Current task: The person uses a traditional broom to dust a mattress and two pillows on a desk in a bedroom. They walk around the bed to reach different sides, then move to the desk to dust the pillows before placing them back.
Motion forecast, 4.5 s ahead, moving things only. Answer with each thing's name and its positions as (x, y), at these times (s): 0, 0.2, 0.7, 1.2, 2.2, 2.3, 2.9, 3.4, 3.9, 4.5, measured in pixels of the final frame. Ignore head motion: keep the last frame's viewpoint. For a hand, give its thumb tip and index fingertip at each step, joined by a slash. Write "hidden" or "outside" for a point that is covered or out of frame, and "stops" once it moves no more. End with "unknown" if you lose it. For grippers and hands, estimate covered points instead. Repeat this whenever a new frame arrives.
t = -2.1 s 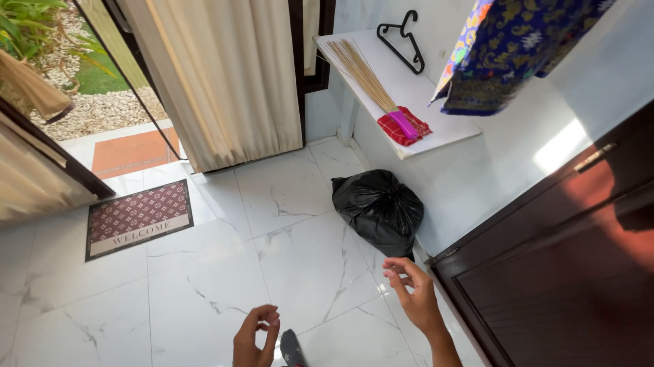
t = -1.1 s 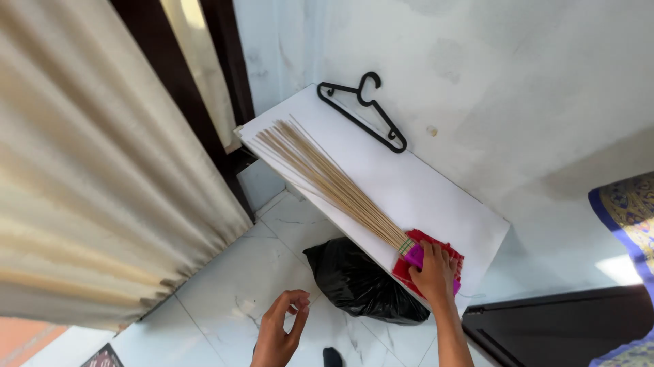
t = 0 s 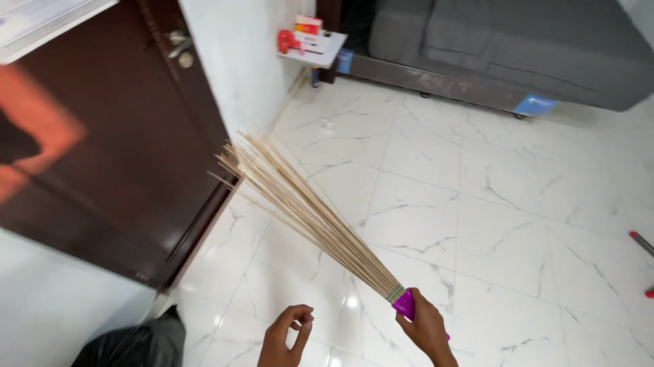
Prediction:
stick broom with purple handle: (327, 232) (379, 184) (415, 96) (448, 56) outside outside outside (437, 67) (416, 54) (420, 53)
left hand: (308, 320)/(310, 311) (336, 276)/(340, 269) (361, 129)/(364, 125) (392, 71)/(395, 69) outside outside (421, 1)/(420, 4) (431, 20)/(428, 24) (432, 15)/(431, 20) (433, 14)/(432, 18)
right hand: (399, 315)/(406, 298) (419, 270)/(432, 256) (419, 155)/(432, 149) (438, 88)/(449, 92) outside/(443, 2) outside (446, 2)/(454, 8) (411, 43)/(407, 49) (406, 43)/(399, 41) (409, 40)/(403, 42)

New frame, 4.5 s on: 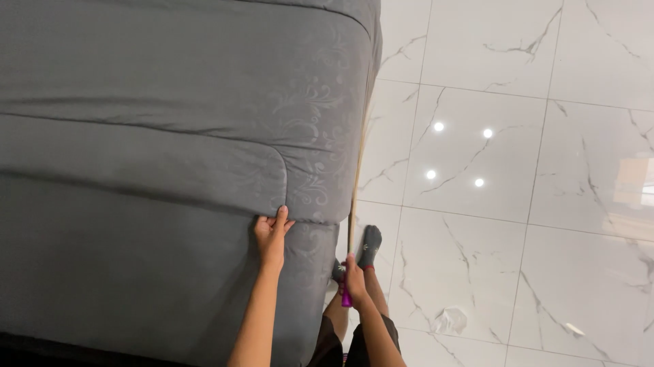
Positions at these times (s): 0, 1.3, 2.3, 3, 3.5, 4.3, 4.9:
stick broom with purple handle: (354, 209) (382, 180) (418, 205) (368, 193) (361, 150) outside outside
left hand: (283, 208)/(283, 205) (285, 205)/(287, 204) (247, 220)/(251, 213) (318, 209)/(306, 182) (316, 179)/(301, 163) outside outside
right hand: (350, 252)/(339, 259) (371, 226)/(358, 235) (413, 269)/(419, 281) (365, 227)/(355, 244) (364, 193)/(348, 211) outside outside

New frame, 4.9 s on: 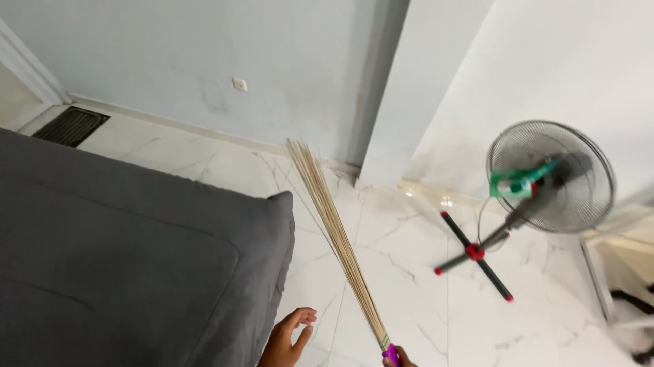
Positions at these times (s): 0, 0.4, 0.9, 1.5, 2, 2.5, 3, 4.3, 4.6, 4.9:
stick broom with purple handle: (347, 260) (303, 150) (253, 96) (132, 54) (66, 51) outside outside outside outside outside
left hand: (311, 322)/(314, 312) (299, 212)/(302, 211) (270, 110)/(270, 109) (183, 116)/(178, 115) (67, 45)/(63, 43) outside outside outside outside outside
right hand: (388, 348)/(391, 341) (361, 206)/(363, 202) (307, 128)/(308, 124) (191, 65)/(193, 66) (124, 55)/(126, 55) outside outside outside outside outside

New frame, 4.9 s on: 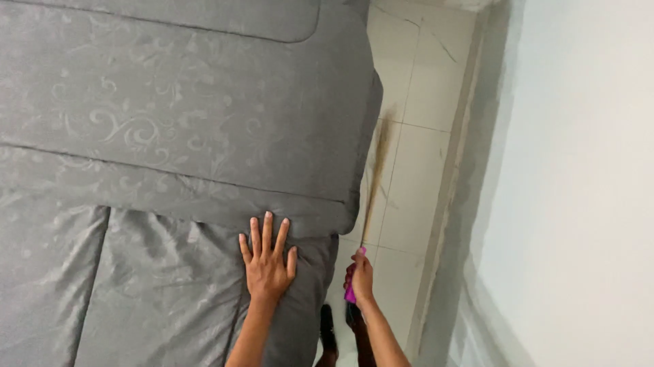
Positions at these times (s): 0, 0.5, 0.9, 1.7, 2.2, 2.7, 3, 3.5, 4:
stick broom with purple handle: (372, 199) (390, 184) (144, 134) (15, 111) outside outside (137, 90) (452, 86) (403, 200)
left hand: (293, 248)/(284, 219) (296, 251)/(286, 222) (233, 224)/(216, 214) (174, 202)/(183, 211) (113, 199)/(112, 204) (122, 201)/(125, 201) (147, 185)/(149, 195) (217, 201)/(210, 196) (233, 205)/(229, 203)
right hand: (360, 250)/(349, 258) (367, 244)/(353, 252) (261, 234)/(283, 204) (150, 204)/(178, 177) (128, 35)/(161, 32) (256, 66)/(283, 68) (234, 173)/(251, 151) (390, 243)/(389, 233) (373, 272)/(361, 275)

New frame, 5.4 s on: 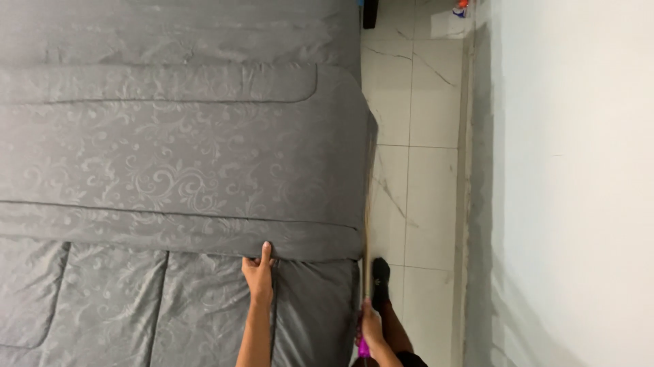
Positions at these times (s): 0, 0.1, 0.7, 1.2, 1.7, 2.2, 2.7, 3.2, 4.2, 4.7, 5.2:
stick broom with purple handle: (368, 260) (390, 259) (375, 114) (329, 39) outside outside outside outside outside outside outside
left hand: (266, 245)/(261, 244) (267, 244)/(261, 243) (284, 234)/(241, 227) (328, 177)/(294, 180) (286, 73)/(251, 65) (277, 72)/(258, 82) outside outside outside (273, 42)/(256, 50) (219, 46)/(190, 62)
right hand: (367, 299)/(358, 317) (380, 298)/(367, 312) (424, 217)/(428, 209) (410, 72)/(422, 61) outside outside outside outside outside outside outside

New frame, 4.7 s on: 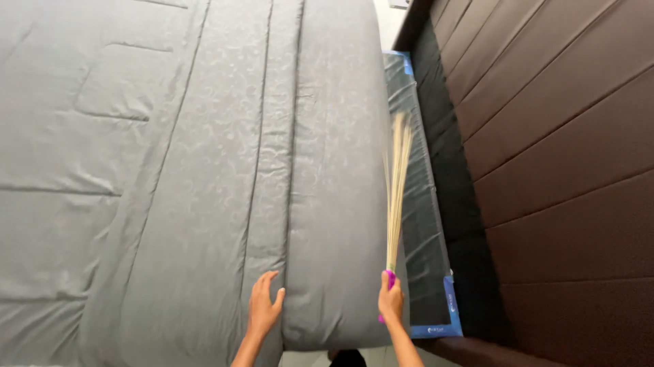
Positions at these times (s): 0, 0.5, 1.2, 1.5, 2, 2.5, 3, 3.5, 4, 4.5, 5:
stick broom with purple handle: (394, 216) (417, 144) (409, 116) (405, 158) (422, 340) outside outside outside outside outside outside
left hand: (281, 289)/(275, 272) (299, 230)/(281, 209) (300, 240)/(282, 222) (297, 235)/(279, 217) (306, 234)/(285, 211) (286, 338)/(310, 317) outside outside (127, 358)/(156, 342) outside/(94, 364) outside
right hand: (385, 273)/(390, 280) (409, 178)/(410, 189) (407, 161)/(398, 169) (416, 185)/(407, 199) (428, 353)/outside outside outside outside outside outside outside

